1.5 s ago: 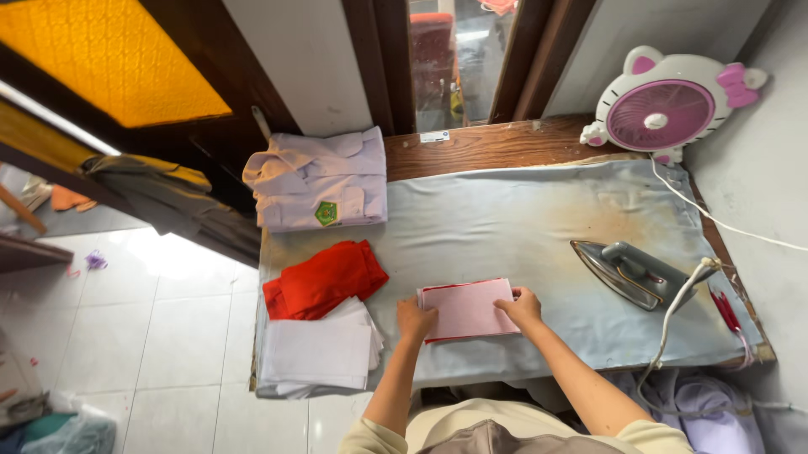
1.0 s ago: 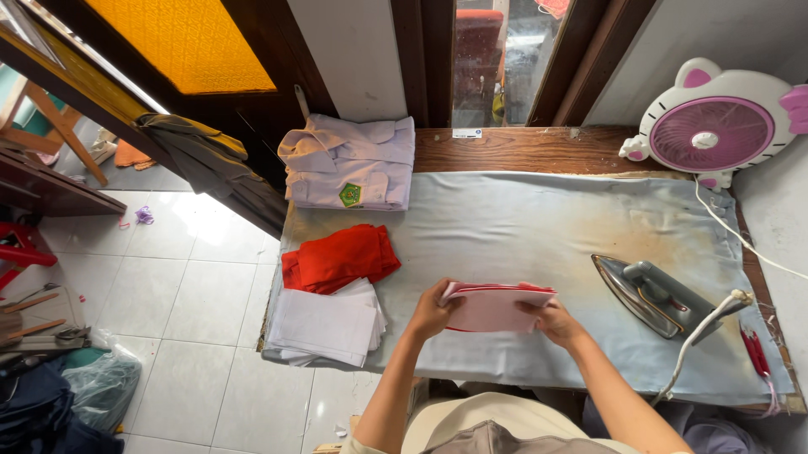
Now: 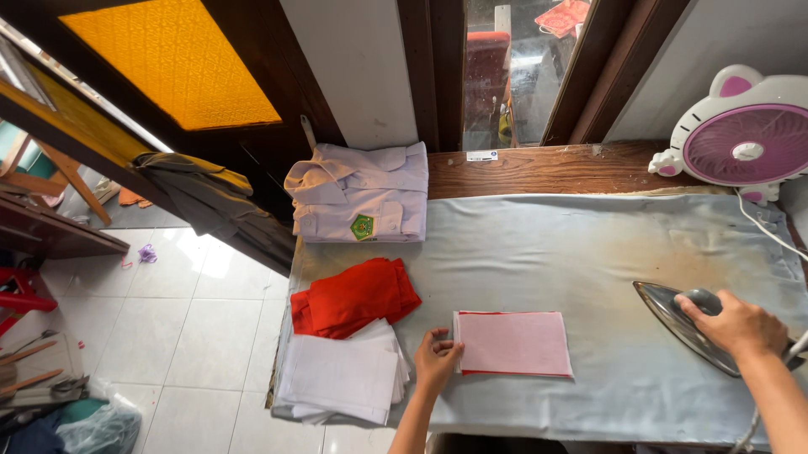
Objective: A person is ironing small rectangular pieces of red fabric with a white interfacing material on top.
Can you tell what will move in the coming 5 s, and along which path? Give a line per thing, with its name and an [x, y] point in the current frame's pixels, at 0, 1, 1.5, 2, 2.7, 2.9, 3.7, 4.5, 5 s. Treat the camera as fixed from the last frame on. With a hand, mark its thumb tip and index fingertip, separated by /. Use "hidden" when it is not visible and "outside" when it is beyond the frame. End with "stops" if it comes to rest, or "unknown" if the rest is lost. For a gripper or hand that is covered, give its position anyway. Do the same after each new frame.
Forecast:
grey electric iron: [704, 327] [543, 340] [537, 339] [536, 336] [496, 330] [494, 329] [504, 343] [509, 352] [507, 353]
left hand: [461, 343]/[448, 334] [459, 346]/[445, 333] [459, 348]/[443, 334] [460, 357]/[442, 343] [459, 365]/[444, 366] [458, 366]/[443, 369] [458, 369]/[444, 374] [457, 356]/[456, 353] [430, 383]/[432, 405]
right hand: [679, 297]/[714, 317] [508, 323]/[544, 331] [503, 328]/[542, 333] [501, 325]/[536, 329] [461, 322]/[492, 322] [458, 321]/[489, 321] [465, 334]/[497, 331] [472, 343]/[504, 344] [472, 343]/[506, 348]

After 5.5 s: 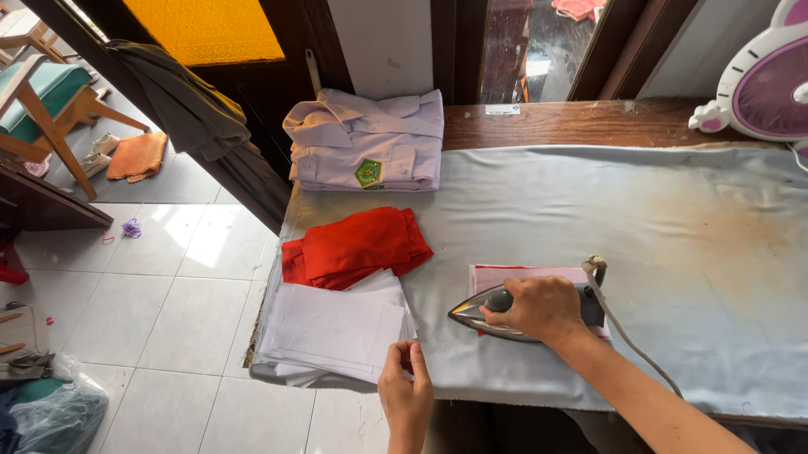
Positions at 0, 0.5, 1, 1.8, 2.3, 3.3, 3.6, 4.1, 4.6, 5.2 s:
grey electric iron: [526, 310] [526, 312] [526, 310] [524, 314] [525, 309] [504, 282] [503, 282] [511, 279] [586, 289] [586, 289]
left hand: [414, 348]/[420, 350] [405, 351]/[412, 353] [409, 349]/[415, 352] [419, 354]/[422, 356] [478, 355]/[479, 337] [485, 365]/[484, 332] [485, 365]/[484, 332] [485, 367]/[484, 334] [487, 349]/[489, 333] [499, 317]/[482, 285]
right hand: [485, 309]/[524, 304] [484, 309]/[524, 305] [485, 308]/[525, 305] [484, 310]/[526, 308] [482, 308]/[524, 305] [462, 272]/[499, 270] [463, 272]/[499, 270] [468, 270]/[504, 265] [543, 270]/[584, 275] [544, 282]/[582, 275]

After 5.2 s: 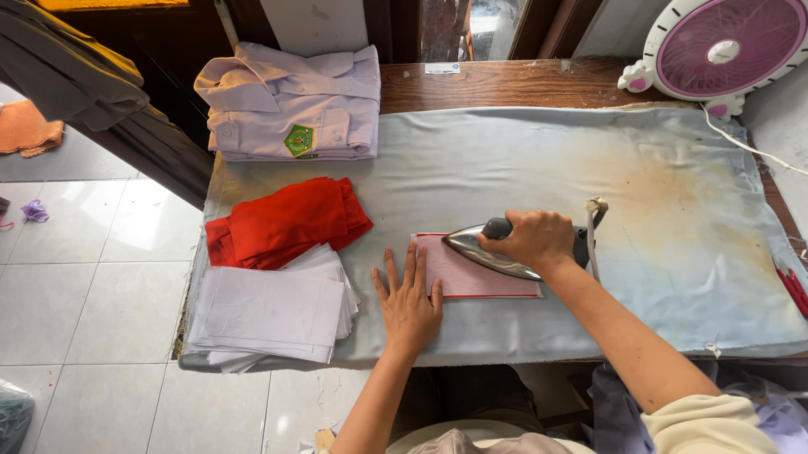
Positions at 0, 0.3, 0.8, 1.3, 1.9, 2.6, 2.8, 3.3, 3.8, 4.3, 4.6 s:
grey electric iron: [520, 248] [556, 270] [527, 289] [528, 287] [510, 254] [524, 242] [515, 235] [465, 258] [465, 227] [469, 279] [509, 274]
left hand: [438, 281]/[421, 251] [435, 282]/[416, 249] [428, 266]/[422, 238] [428, 266]/[423, 237] [449, 281]/[430, 241] [448, 289]/[418, 246] [428, 298]/[429, 289] [431, 312]/[427, 292] [425, 320]/[427, 307] [396, 333]/[400, 328] [384, 319]/[381, 306]
right hand: [481, 245]/[516, 236] [520, 272]/[559, 261] [493, 291]/[530, 282] [495, 292]/[532, 282] [469, 246]/[509, 240] [483, 223]/[524, 221] [468, 220]/[507, 218] [426, 253]/[463, 248] [425, 222]/[459, 219] [432, 276]/[473, 275] [463, 260]/[496, 252]

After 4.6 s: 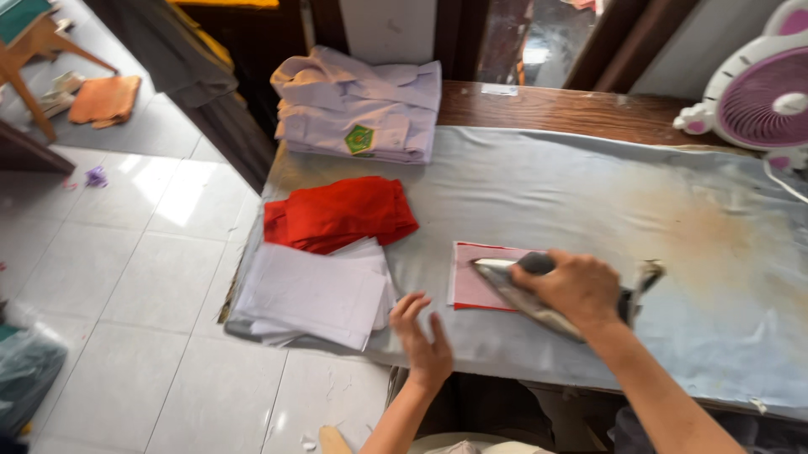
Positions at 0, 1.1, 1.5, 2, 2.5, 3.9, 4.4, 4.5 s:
grey electric iron: [555, 291] [717, 284] [715, 282] [739, 293] stops
red fabric rectangle: hidden [346, 211] [352, 211] [502, 330] [532, 330] [548, 287] stops
left hand: [429, 314]/[429, 301] [379, 219]/[378, 225] [360, 195]/[359, 193] [530, 310]/[535, 294] [464, 311]/[467, 312] [501, 315]/[496, 277] [381, 316]/[375, 312] [377, 312]/[373, 311]
right hand: [511, 271]/[543, 269] [696, 248]/[733, 269] [694, 245]/[740, 269] [574, 364]/[551, 304] [567, 302]/[569, 308] [538, 301]/[569, 260] [578, 293]/[596, 278] [585, 293]/[601, 281]

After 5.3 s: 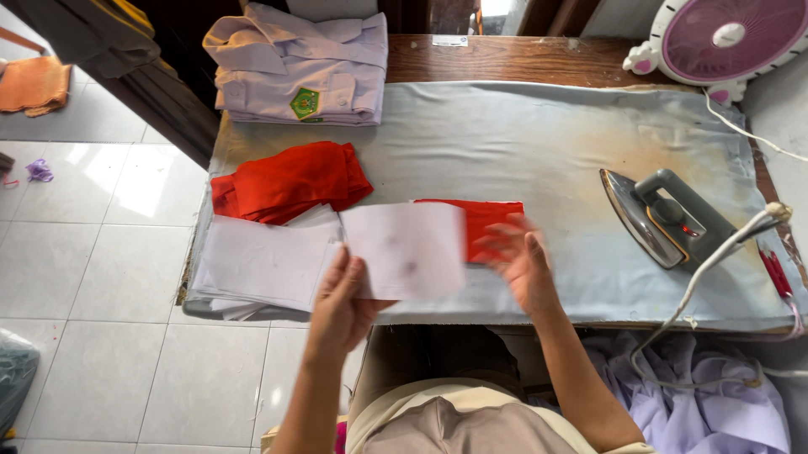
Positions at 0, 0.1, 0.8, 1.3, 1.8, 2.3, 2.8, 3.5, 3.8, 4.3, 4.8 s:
grey electric iron: [665, 219] [665, 219] [665, 219] [665, 219] [665, 219] [665, 219] [665, 219] [515, 233] [508, 232] stops
white interfacing sheet: [404, 251] [452, 256] [470, 230] [470, 230] [469, 231] [460, 233] stops
left hand: [347, 269]/[351, 251] [388, 263]/[394, 238] [422, 231]/[410, 232] [416, 234]/[410, 231] [415, 234]/[410, 231] [461, 242]/[454, 212] [420, 230]/[406, 200] [441, 241]/[432, 208] stops
right hand: [534, 234]/[513, 221] [531, 238]/[474, 240] [519, 225]/[526, 223] [518, 228]/[531, 218] [518, 229]/[536, 218] [482, 241]/[494, 207] [594, 188]/[621, 169] [477, 204]/[512, 212] stops

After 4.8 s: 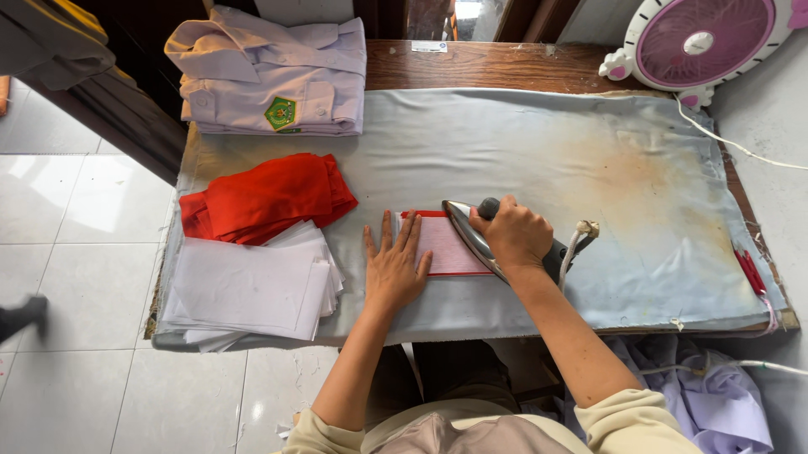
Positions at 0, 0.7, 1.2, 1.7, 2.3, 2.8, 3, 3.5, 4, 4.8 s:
grey electric iron: [502, 241] [553, 226] [464, 241] [463, 238] [463, 237] [474, 223] [455, 230] [417, 251] stops
left hand: [430, 253]/[419, 218] [420, 251]/[408, 220] [410, 251]/[408, 242] [408, 248]/[403, 241] [415, 256]/[415, 251] [408, 260]/[407, 258] [401, 281]/[401, 278] [316, 312]/[300, 301] [306, 245]/[304, 227] [309, 207]/[307, 203]
right hand: [468, 218]/[506, 221] [522, 186]/[556, 199] [431, 220]/[464, 219] [430, 220]/[463, 220] [431, 221]/[463, 219] [438, 195]/[474, 197] [415, 201]/[456, 202] [383, 238]/[413, 233] stops

